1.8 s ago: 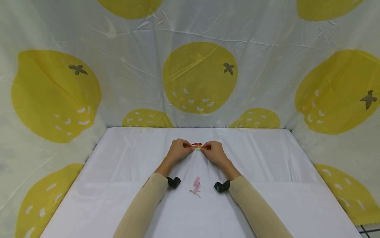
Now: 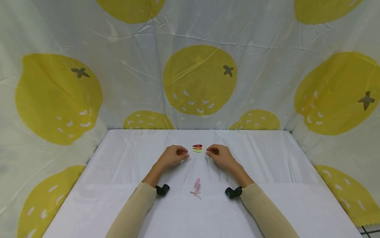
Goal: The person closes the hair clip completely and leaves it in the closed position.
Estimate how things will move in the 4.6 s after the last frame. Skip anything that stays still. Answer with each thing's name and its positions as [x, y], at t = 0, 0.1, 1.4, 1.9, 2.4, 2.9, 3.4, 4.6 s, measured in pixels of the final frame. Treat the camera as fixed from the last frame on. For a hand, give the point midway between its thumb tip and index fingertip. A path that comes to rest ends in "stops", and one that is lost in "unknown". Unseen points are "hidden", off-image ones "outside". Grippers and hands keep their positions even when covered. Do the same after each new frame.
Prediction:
light pink hair clip: [197, 182] [197, 182] [197, 182] [197, 182] [197, 182] [197, 182] [197, 184] [198, 173]
left hand: [184, 155] [183, 156] [184, 170] [188, 177] [191, 183] [192, 187] [191, 187] [191, 173]
right hand: [203, 153] [204, 153] [203, 167] [199, 174] [198, 180] [196, 186] [195, 186] [196, 176]

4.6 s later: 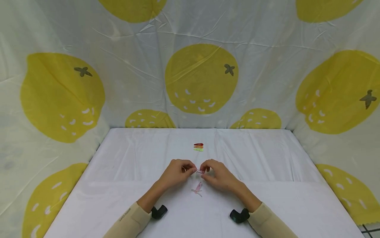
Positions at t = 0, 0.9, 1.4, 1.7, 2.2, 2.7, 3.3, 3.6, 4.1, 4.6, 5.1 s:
light pink hair clip: [200, 171] [200, 158] [200, 152] [200, 149] [201, 148] [200, 148] [201, 149] [201, 148] [201, 150] stops
left hand: [192, 171] [194, 160] [195, 152] [196, 150] [196, 150] [195, 150] stops
right hand: [197, 174] [199, 161] [200, 153] [200, 152] [200, 150] [200, 151] stops

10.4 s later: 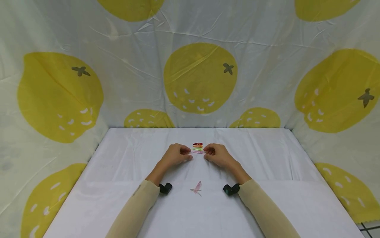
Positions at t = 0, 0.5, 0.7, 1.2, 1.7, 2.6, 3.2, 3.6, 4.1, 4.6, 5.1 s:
darker pink hair clip: [198, 186] [198, 186] [198, 186] [198, 186] [198, 186] [198, 186] [198, 186] [199, 184] [198, 181] [198, 175] [200, 166]
left hand: [187, 155] [180, 153] [178, 153] [178, 158] [181, 166] [190, 182] [192, 186] [195, 187] [194, 183] [193, 173] [196, 167]
right hand: [200, 154] [205, 153] [206, 154] [206, 158] [203, 167] [197, 180] [195, 189] [194, 186] [194, 183] [194, 178] [198, 170]

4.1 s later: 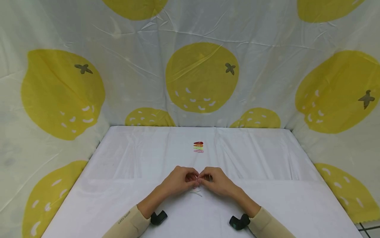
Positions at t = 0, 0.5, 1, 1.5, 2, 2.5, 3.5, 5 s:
darker pink hair clip: [199, 180] [199, 174] [201, 165] [200, 155] [199, 150] stops
left hand: [195, 181] [194, 172] [197, 165] [195, 155] [195, 150] stops
right hand: [195, 181] [194, 176] [199, 169] [200, 156] [199, 152] [200, 148] [199, 148] [199, 151]

